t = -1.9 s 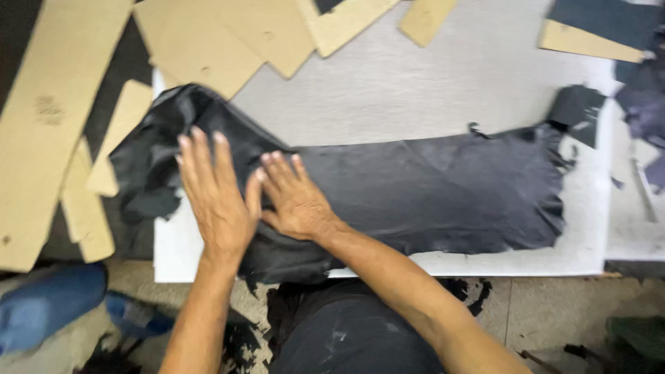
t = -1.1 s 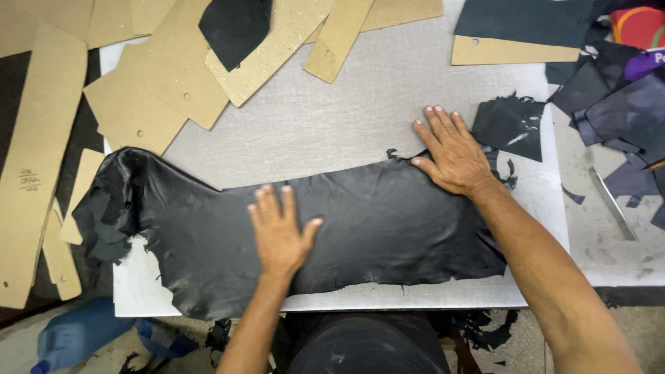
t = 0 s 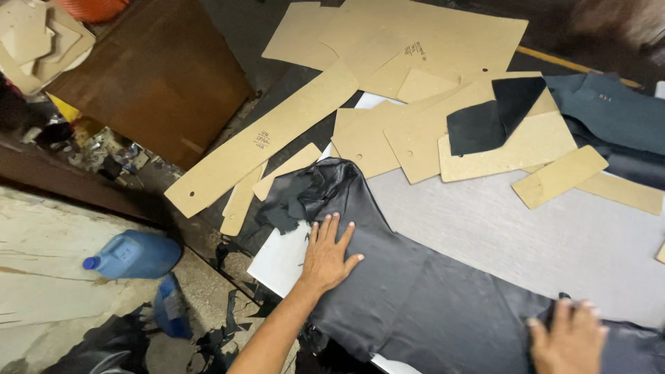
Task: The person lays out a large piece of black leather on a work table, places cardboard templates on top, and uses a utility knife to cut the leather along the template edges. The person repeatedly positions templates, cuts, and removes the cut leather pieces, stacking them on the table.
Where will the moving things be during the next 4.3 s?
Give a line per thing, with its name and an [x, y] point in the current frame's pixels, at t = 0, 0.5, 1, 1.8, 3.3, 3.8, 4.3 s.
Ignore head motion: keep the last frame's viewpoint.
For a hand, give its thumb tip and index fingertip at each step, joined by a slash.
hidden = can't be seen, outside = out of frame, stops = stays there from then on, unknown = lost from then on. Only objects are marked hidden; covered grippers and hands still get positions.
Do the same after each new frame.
large black leather hide: [416, 291] [416, 291] [416, 291] [416, 291] [416, 291] [332, 224] [327, 210]
large notched cardboard template: [364, 140] [353, 150] [350, 86] [327, 173] hidden hidden [460, 323]
left hand: [360, 256]/[349, 222] [345, 160]/[332, 132] [315, 88]/[308, 81] [278, 227]/[283, 206] [347, 313]/[348, 292] [314, 259]/[284, 247] [291, 258]/[288, 245]
right hand: [528, 315]/[567, 293] [378, 297]/[409, 272] [372, 292]/[406, 270] outside unknown

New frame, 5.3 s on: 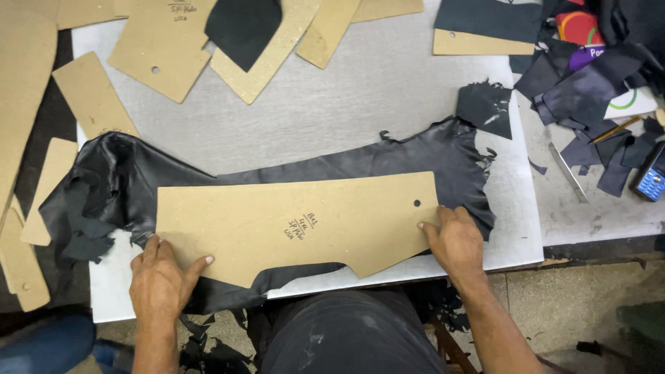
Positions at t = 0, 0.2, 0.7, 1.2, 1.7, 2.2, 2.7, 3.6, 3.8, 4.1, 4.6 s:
large notched cardboard template: [296, 223] [296, 228] [296, 215] [299, 208] [296, 208] [315, 202] [346, 202] [343, 202] [336, 206] [303, 213] [344, 207]
left hand: [209, 262]/[165, 250] [216, 257]/[167, 241] [219, 251]/[170, 232] [236, 249]/[176, 224] [241, 246]/[182, 223] [250, 241]/[189, 215] [257, 251]/[217, 203] [262, 243]/[219, 199] [260, 245]/[216, 201] [252, 248]/[206, 201] [275, 241]/[227, 188]
right hand: [422, 226]/[440, 211] [431, 228]/[443, 216] [465, 151]/[480, 144] [456, 134]/[465, 139] [424, 209]/[431, 189] [417, 214]/[437, 189] [433, 213]/[455, 196] [435, 219]/[454, 199] [425, 219]/[445, 200] [427, 217]/[446, 192] [464, 142]/[465, 134]

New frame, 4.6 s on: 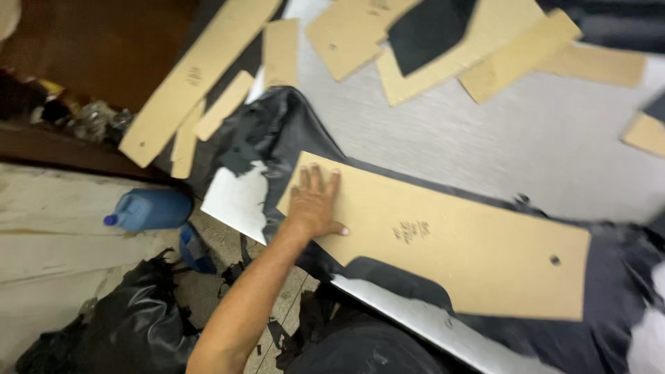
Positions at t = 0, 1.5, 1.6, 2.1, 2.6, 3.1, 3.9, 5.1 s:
large black leather hide: [286, 135] [274, 99] [282, 103] stops
metal utility knife: hidden [309, 193] [315, 190] [279, 143] [374, 187] [553, 238] [558, 239] [519, 316]
left hand: [346, 235]/[333, 166] [238, 2]/outside [245, 67]/[249, 56] [314, 213]/[284, 165] [304, 217]/[273, 158] [317, 219]/[292, 159] [510, 292]/[535, 243] [456, 279]/[518, 267]
right hand: [603, 252]/[611, 244] [307, 190]/[310, 179] [311, 192]/[317, 175] [294, 156]/[282, 138] [394, 209]/[385, 183] [591, 272]/[574, 236] [561, 261]/[567, 240] [500, 312]/[513, 310]

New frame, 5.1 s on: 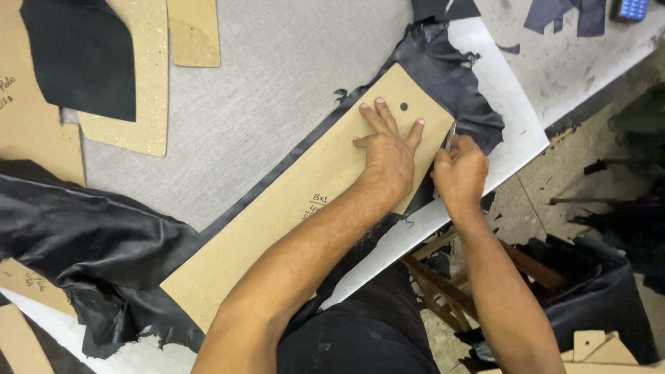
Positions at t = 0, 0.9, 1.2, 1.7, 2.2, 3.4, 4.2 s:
large black leather hide: [109, 249] [109, 225] [88, 206] [77, 229] [90, 229] stops
metal utility knife: [452, 138] [525, 69] [508, 66] outside [432, 97] [187, 312] [230, 311]
left hand: [397, 172]/[416, 112] [389, 159]/[416, 105] [385, 154]/[417, 110] [384, 158]/[417, 112] [330, 179]/[332, 168] [210, 225]/[221, 215] [204, 270]/[231, 232]
right hand: [443, 154]/[446, 141] [511, 72]/[511, 75] [487, 80]/[507, 63] [547, 13]/[557, 16] [440, 148]/[433, 125] [192, 321]/[185, 303] [275, 322]/[238, 309]

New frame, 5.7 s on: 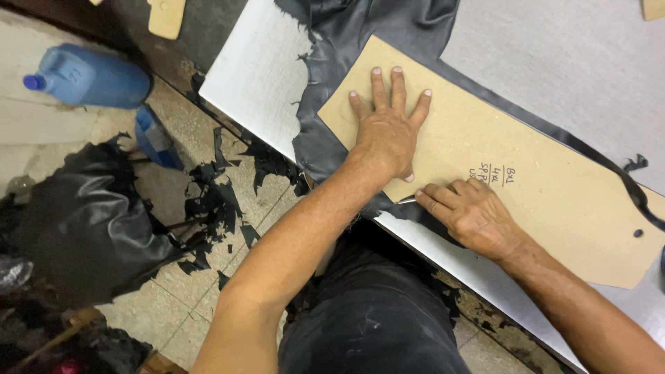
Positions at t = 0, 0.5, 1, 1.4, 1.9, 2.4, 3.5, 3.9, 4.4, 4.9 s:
large black leather hide: [364, 26] [364, 26] [364, 26] [364, 26] [364, 26] [364, 26] outside [429, 6] [509, 6] outside
large notched cardboard template: [494, 171] [494, 171] [494, 171] [494, 171] [536, 210] outside hidden hidden hidden hidden
metal utility knife: [409, 199] [451, 204] [520, 252] [514, 279] outside hidden [664, 285] outside [657, 373] outside
shaped black leather panel: hidden hidden hidden hidden [582, 157] [582, 157] [489, 185] [524, 253] [518, 233] [566, 302]
left hand: [406, 180]/[425, 88] [410, 179]/[431, 88] [415, 180]/[435, 87] [414, 179]/[428, 84] [416, 125]/[403, 72] [517, 269]/[555, 256] [434, 243]/[435, 240] [402, 92]/[401, 86] [605, 276]/[658, 264] [633, 185]/[637, 181]
right hand: [443, 211]/[422, 191] [487, 231]/[464, 203] [543, 283]/[534, 256] [526, 305]/[528, 287] [657, 319]/[654, 330] outside [625, 278]/[646, 299] [647, 344]/[660, 365] [644, 348]/[657, 347] outside

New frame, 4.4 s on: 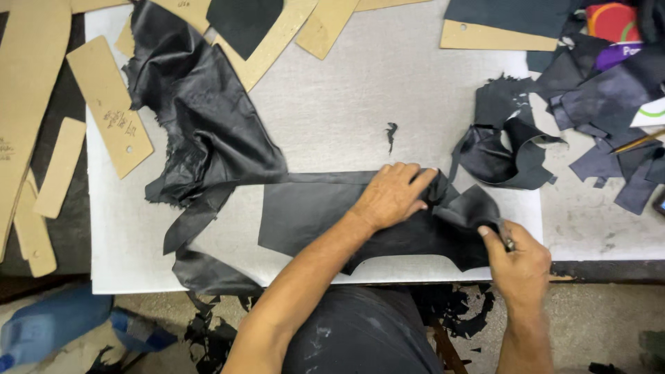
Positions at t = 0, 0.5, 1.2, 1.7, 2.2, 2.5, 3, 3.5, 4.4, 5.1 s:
large black leather hide: [208, 125] [218, 115] [214, 122] [200, 118] [210, 132] [210, 132] [210, 132] [210, 132] [210, 132] [201, 138]
metal utility knife: [508, 239] [571, 261] [501, 278] [487, 247] [474, 219] [470, 207] [501, 195] [492, 211] hidden [325, 155]
shaped black leather panel: [348, 218] [412, 239] [386, 233] [488, 217] [407, 214] [402, 217] [424, 209] [423, 231] hidden hidden
left hand: [417, 202]/[430, 172] [364, 145]/[364, 141] [397, 150]/[387, 162] [275, 120]/[260, 88] [325, 196]/[313, 163] [329, 202]/[314, 164] [353, 220]/[336, 183] [320, 196]/[322, 177] [314, 190]/[312, 173] [350, 260]/[350, 250]
right hand: [484, 228]/[496, 219] [546, 252]/[553, 245] [480, 263]/[480, 255] [622, 228]/[631, 229] [454, 221]/[469, 204] [454, 220]/[500, 199] [474, 217]/[508, 191] [468, 220]/[505, 202] [419, 32]/[425, 21] [313, 172]/[318, 150]

